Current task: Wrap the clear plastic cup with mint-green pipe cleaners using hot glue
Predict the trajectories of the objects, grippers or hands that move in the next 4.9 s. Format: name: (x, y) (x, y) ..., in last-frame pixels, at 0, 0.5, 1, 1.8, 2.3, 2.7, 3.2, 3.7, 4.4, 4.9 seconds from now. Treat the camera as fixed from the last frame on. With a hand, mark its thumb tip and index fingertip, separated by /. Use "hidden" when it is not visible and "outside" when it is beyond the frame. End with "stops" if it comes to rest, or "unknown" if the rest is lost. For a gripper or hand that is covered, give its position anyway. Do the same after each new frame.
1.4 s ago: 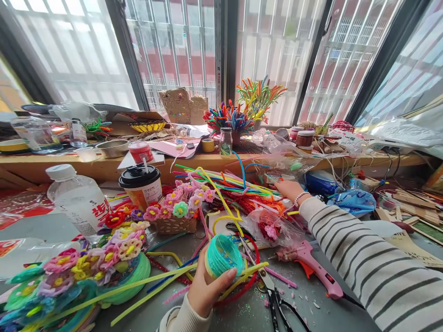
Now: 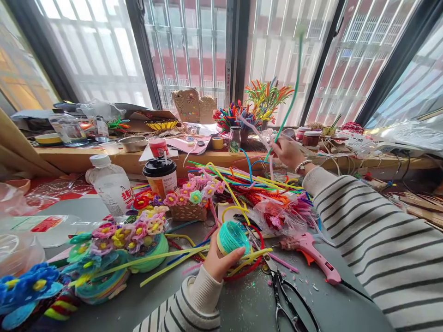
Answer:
clear plastic cup wrapped in mint and yellow pipe cleaners: (233, 240) (231, 238) (218, 230) (231, 237) (237, 238) (240, 241) (240, 244) (246, 250) (248, 280) hidden
mint-green pipe cleaner: (293, 97) (267, 112) (282, 186) (271, 164) (319, 248) (324, 253) (323, 256) (303, 249) (296, 265) (283, 279)
left hand: (241, 248)/(226, 228) (241, 245)/(225, 227) (226, 231)/(215, 222) (236, 239)/(230, 228) (245, 246)/(233, 227) (241, 242)/(238, 224) (242, 242)/(244, 230) (242, 249)/(254, 239) (228, 263)/(271, 275) unknown
right hand: (269, 146)/(271, 141) (267, 158)/(263, 166) (264, 218)/(259, 228) (278, 208)/(273, 210) (287, 243)/(280, 240) (284, 247)/(276, 243) (281, 247)/(275, 243) (285, 252)/(280, 245) (288, 266)/(286, 276) (280, 277)/(278, 284)

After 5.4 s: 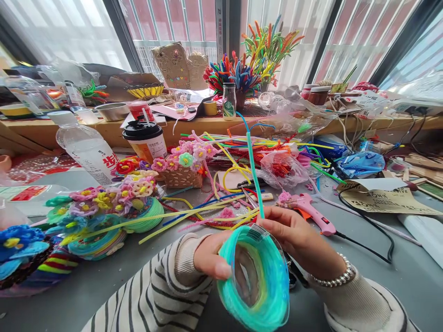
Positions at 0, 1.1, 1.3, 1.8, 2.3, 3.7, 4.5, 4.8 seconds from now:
clear plastic cup wrapped in mint and yellow pipe cleaners: hidden (234, 209) (226, 206) (228, 205) (227, 204) (236, 213) (242, 228) (243, 230)
mint-green pipe cleaner: (258, 189) (267, 207) (257, 218) (267, 221) (242, 203) (241, 204) (249, 219) (250, 221)
right hand: (258, 223)/(257, 230) (236, 207)/(230, 205) (234, 216)/(224, 214) (250, 219)/(242, 214) (257, 214)/(254, 207) (251, 226)/(250, 209) (254, 238)/(258, 241) (257, 239)/(256, 238)

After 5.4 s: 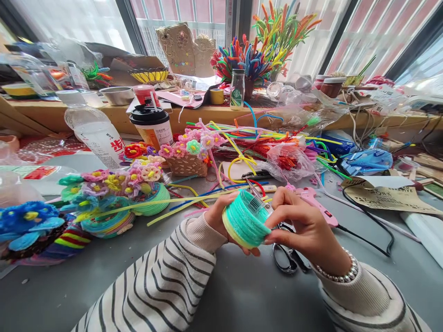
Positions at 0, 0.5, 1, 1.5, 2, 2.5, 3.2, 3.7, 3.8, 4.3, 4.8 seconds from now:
clear plastic cup wrapped in mint and yellow pipe cleaners: (247, 219) (255, 220) (254, 219) (251, 214) (242, 204) (242, 196) (248, 206) (255, 219) (259, 223) (245, 197) (248, 201)
mint-green pipe cleaner: (255, 214) (260, 208) (259, 207) (259, 194) (256, 196) (262, 187) (248, 229) (268, 204) (272, 209) (240, 211) (243, 184)
left hand: (238, 190)/(266, 221) (240, 195)/(273, 227) (242, 196)/(268, 215) (241, 192)/(266, 208) (221, 184)/(261, 200) (227, 189)/(252, 186) (260, 229)/(235, 188) (255, 232)/(266, 229) (255, 234)/(269, 233) (242, 208)/(243, 180) (240, 195)/(250, 190)
right hand: (264, 237)/(265, 232) (276, 224)/(277, 224) (274, 222)/(275, 223) (292, 204)/(266, 192) (268, 210)/(257, 192) (273, 197)/(266, 188) (280, 191)/(278, 183) (290, 196)/(289, 179) (293, 199)/(293, 183) (282, 203)/(276, 193) (284, 204)/(275, 198)

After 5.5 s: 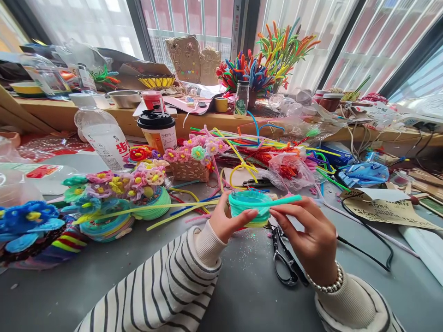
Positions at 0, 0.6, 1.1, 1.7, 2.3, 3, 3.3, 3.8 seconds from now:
clear plastic cup wrapped in mint and yellow pipe cleaners: (250, 207) (251, 208) (259, 207) (258, 207) (252, 203) (243, 195) (242, 196) (240, 195)
mint-green pipe cleaner: (260, 205) (252, 194) (262, 188) (264, 186) (256, 181) (242, 171) (241, 172) (237, 170)
pink hot glue gun: (330, 217) (330, 217) (330, 217) (330, 217) (317, 211) (310, 207) (313, 211) hidden
left hand: (258, 210)/(245, 196) (250, 200)/(250, 196) (243, 195)/(258, 196) (240, 195)/(259, 197) (234, 193)/(251, 191) (224, 186)/(243, 183) (223, 186)/(242, 184) (221, 186)/(237, 181)
right hand: (276, 213)/(271, 212) (270, 212)/(267, 201) (281, 210)/(278, 197) (279, 213)/(279, 197) (304, 201)/(303, 183) (302, 211)/(310, 212) (308, 214)/(314, 220) (285, 192)/(287, 193)

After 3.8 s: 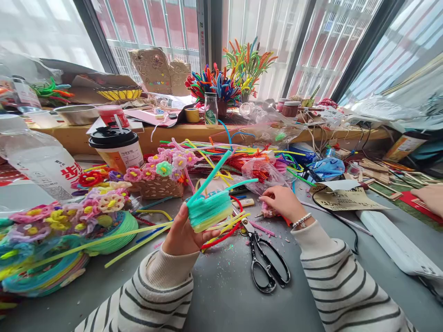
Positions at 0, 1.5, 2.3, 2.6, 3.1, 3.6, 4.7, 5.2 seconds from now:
clear plastic cup wrapped in mint and yellow pipe cleaners: (210, 210) (200, 222) (201, 226) (198, 222) (201, 216) (210, 208) (216, 213) (216, 213)
mint-green pipe cleaner: (205, 184) (189, 189) (190, 193) (184, 186) (187, 182) (208, 186) (222, 196) (223, 196)
pink hot glue gun: hidden hidden hidden (272, 225) (284, 214) (308, 180) (259, 185) (263, 183)
pink pipe-cleaner flower: (269, 207) (154, 108) (147, 185) stops
left hand: (189, 204)/(207, 196) (169, 216)/(203, 202) (166, 217)/(203, 203) (166, 215)/(206, 200) (174, 207)/(209, 202) (188, 205)/(209, 198) (196, 209)/(208, 199) (196, 209)/(208, 200)
right hand: (260, 197)/(263, 197) (172, 115)/(172, 110) (162, 142)/(163, 142) (239, 158)/(239, 159) (278, 216)/(287, 215) (301, 187)/(313, 183) (261, 196)/(279, 185) (265, 196)/(281, 186)

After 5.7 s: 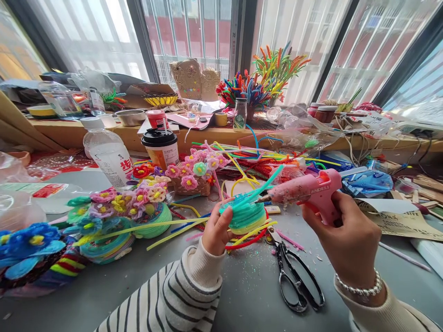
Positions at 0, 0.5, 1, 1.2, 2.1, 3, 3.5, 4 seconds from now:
clear plastic cup wrapped in mint and yellow pipe cleaners: (244, 214) (245, 213) (245, 213) (245, 213) (247, 224) (250, 232) stops
mint-green pipe cleaner: (252, 196) (252, 196) (254, 196) (254, 197) (257, 213) (256, 221) (258, 224) (257, 224)
pink hot glue gun: (314, 190) (317, 190) (319, 189) (323, 188) (347, 193) (361, 201) (363, 204) (366, 205)
left hand: (229, 207)/(234, 200) (230, 208)/(234, 199) (229, 209)/(233, 200) (227, 208)/(235, 199) (222, 221)/(239, 201) (220, 221)/(248, 203) (221, 223)/(248, 204) (220, 225)/(249, 204)
right hand: (304, 204)/(320, 197) (306, 203)/(322, 196) (307, 202)/(324, 195) (310, 203)/(327, 197) (324, 210)/(343, 206) (335, 215)/(351, 216) (336, 217)/(351, 218) (335, 216)/(359, 223)

